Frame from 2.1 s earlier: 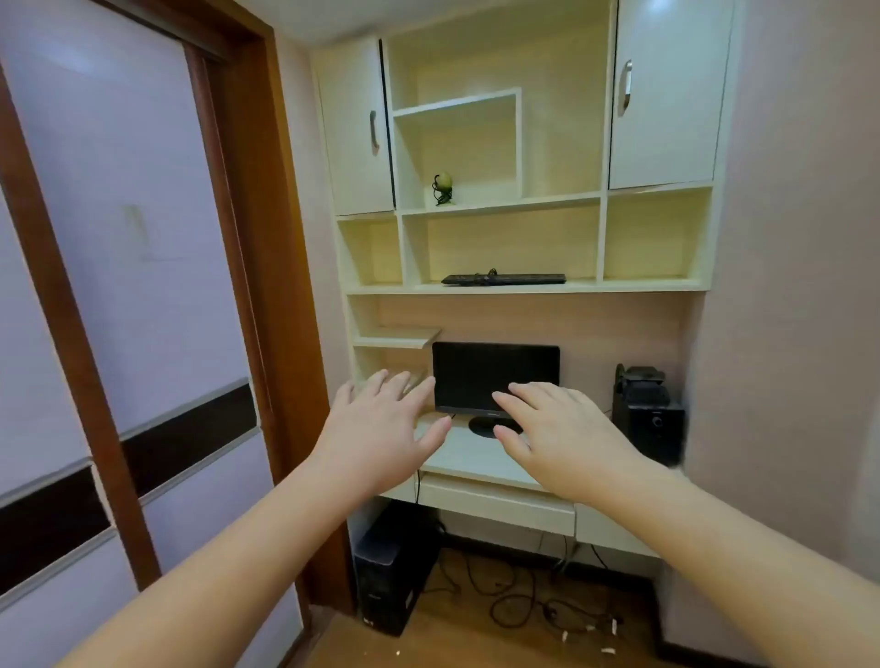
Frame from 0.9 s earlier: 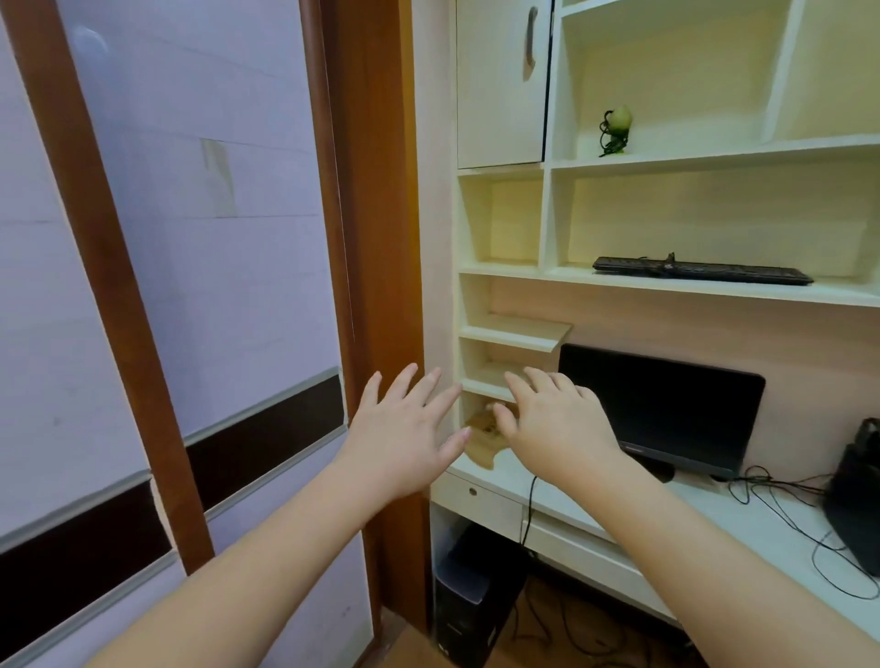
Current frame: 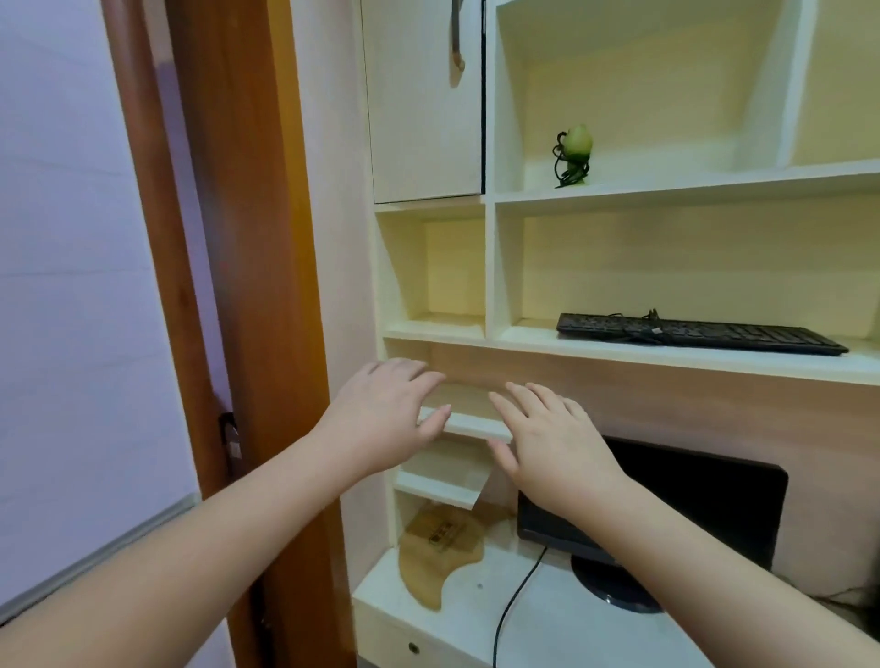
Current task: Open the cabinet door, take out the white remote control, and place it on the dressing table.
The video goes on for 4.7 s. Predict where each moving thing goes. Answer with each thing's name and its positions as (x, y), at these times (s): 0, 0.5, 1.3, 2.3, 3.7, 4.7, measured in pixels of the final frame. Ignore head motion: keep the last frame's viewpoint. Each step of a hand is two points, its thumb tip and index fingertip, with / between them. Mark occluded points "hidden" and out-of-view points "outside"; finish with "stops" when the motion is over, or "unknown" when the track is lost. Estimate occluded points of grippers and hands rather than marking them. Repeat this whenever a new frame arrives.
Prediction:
cream cabinet door with metal handle: (426, 94) (426, 94) (426, 94) (421, 68) (328, 41) (329, 70)
left hand: (453, 399)/(447, 364) (426, 313)/(430, 288) (423, 202)/(432, 178) (452, 47)/(457, 54) (343, 73)/(346, 28) (414, 164)/(418, 149)
right hand: (486, 433)/(489, 386) (453, 307)/(459, 277) (449, 212)/(456, 182) (478, 186)/(463, 167) (349, 177)/(334, 154) (464, 181)/(454, 150)

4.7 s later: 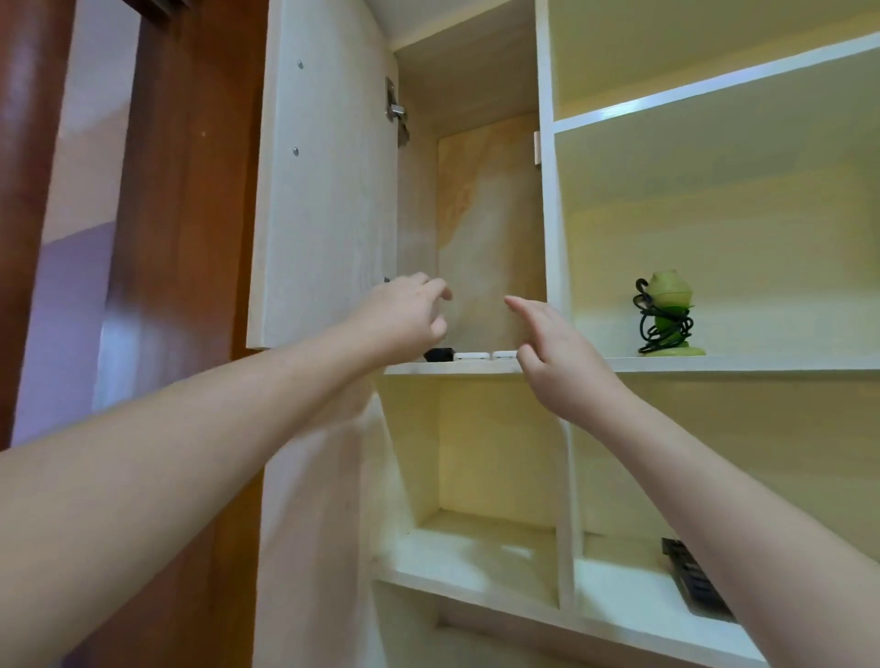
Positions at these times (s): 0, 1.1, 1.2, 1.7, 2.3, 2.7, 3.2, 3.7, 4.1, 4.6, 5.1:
white remote control with orange-red face: (505, 354) (505, 354) (505, 354) (499, 353) (453, 323) (443, 328) (423, 363) (447, 437) (626, 572) hidden hidden
left hand: (441, 311)/(446, 291) (518, 348)/(505, 337) (514, 350)/(499, 347) (488, 350)/(463, 334) (429, 316)/(409, 302) (416, 325)/(405, 300) (393, 369)/(391, 336) (401, 461)/(403, 418) (547, 620)/(538, 512) unknown
right hand: (525, 338)/(506, 294) (547, 360)/(526, 324) (545, 360)/(524, 325) (529, 354)/(513, 321) (518, 340)/(507, 317) (504, 327)/(485, 331) (486, 372)/(469, 369) (523, 451)/(507, 441) (831, 660)/(779, 605) unknown

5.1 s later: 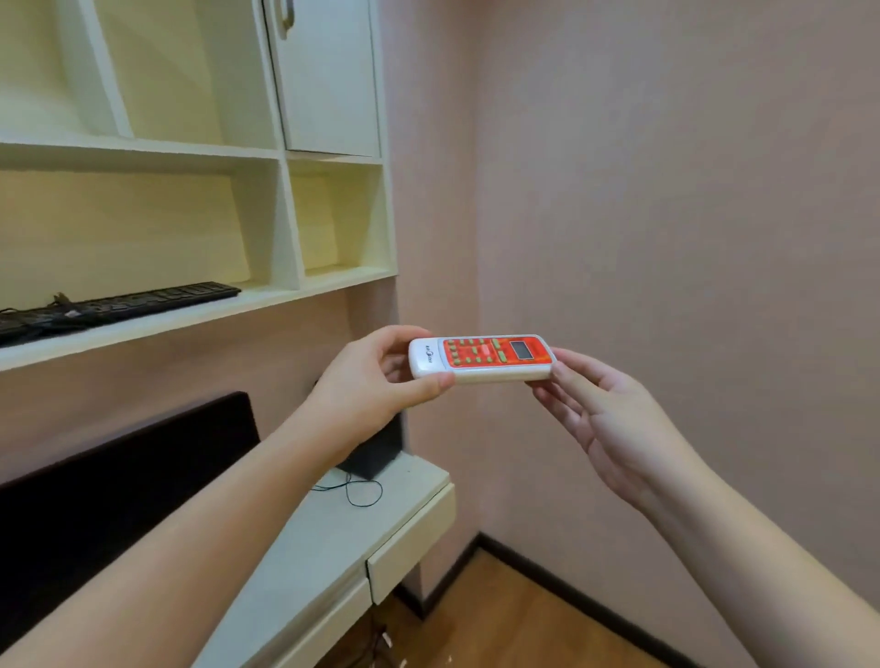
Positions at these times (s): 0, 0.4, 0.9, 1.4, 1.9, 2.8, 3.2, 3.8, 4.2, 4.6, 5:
white remote control with orange-red face: (481, 357) (613, 381) outside outside outside hidden hidden hidden hidden hidden hidden
left hand: (452, 383)/(440, 341) (577, 399)/(574, 358) outside outside outside unknown
right hand: (552, 361)/(539, 351) (686, 398)/(676, 382) outside unknown

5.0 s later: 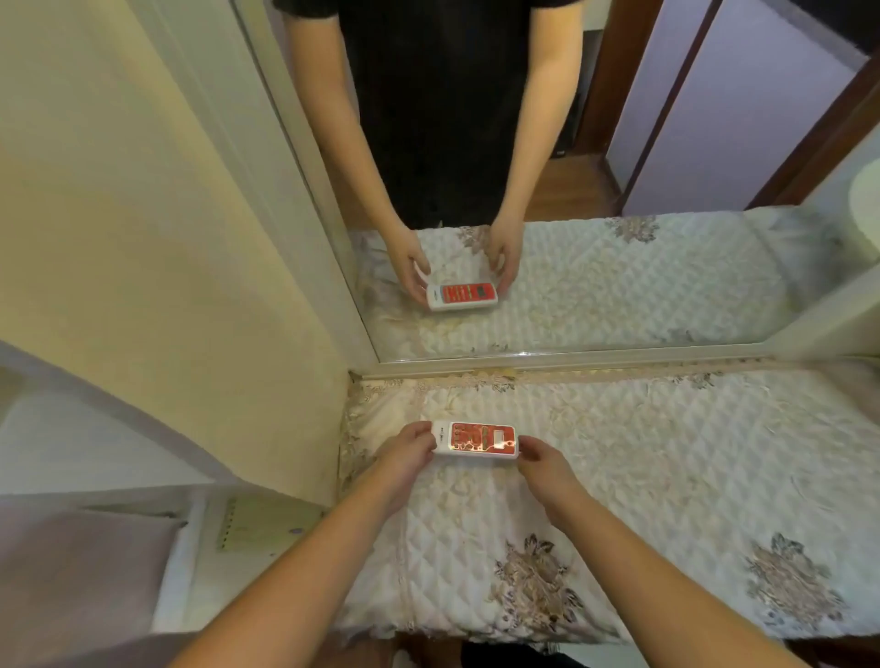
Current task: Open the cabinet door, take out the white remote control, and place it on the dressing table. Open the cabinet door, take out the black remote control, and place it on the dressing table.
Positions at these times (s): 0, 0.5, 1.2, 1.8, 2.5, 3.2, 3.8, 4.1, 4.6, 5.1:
left hand: (440, 447)/(441, 434) (437, 447)/(454, 438) (432, 435)/(420, 422) (409, 456)/(406, 439) (402, 528)/(392, 490) outside/(502, 628) outside outside unknown
right hand: (519, 457)/(507, 439) (510, 437)/(498, 426) (523, 440)/(514, 419) (518, 453)/(503, 436) (477, 510)/(475, 489) outside outside unknown

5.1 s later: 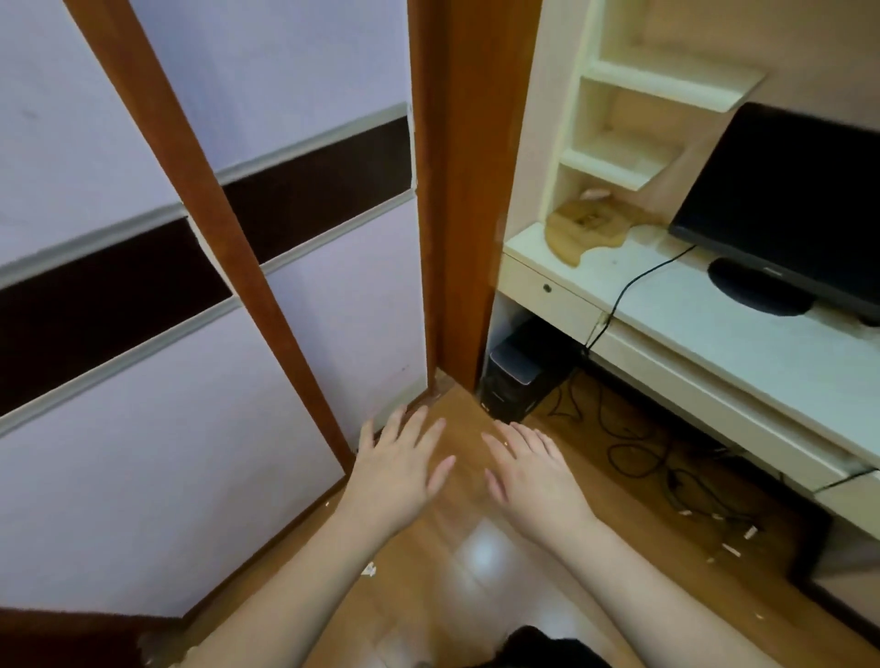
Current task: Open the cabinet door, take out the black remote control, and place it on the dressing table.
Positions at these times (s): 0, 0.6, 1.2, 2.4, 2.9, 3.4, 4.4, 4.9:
left hand: (455, 451)/(442, 414) (565, 261)/(558, 239) (622, 111)/(619, 95) outside outside outside outside outside
right hand: (484, 470)/(485, 431) (575, 281)/(576, 257) (621, 152)/(627, 140) outside outside outside outside outside

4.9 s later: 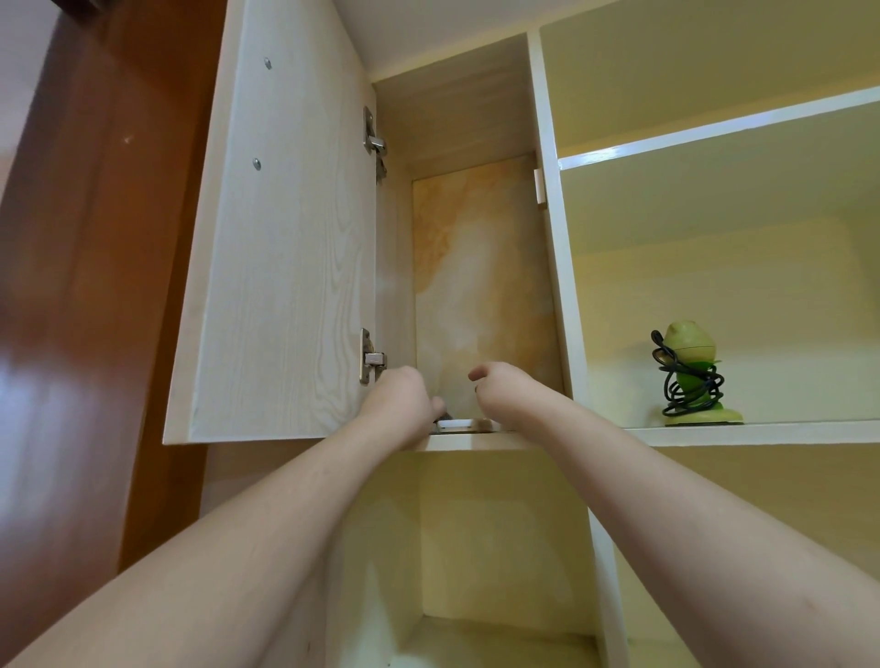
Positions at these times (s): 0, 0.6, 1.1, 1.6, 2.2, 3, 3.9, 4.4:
black remote control: (443, 416) (451, 361) (426, 364) (452, 435) outside hidden hidden hidden
left hand: (433, 397)/(412, 411) (439, 330)/(410, 350) (411, 324)/(410, 355) (387, 403)/(404, 398) outside unknown
right hand: (489, 393)/(474, 372) (502, 361)/(489, 361) (499, 365)/(476, 370) (564, 415)/(538, 418) outside unknown

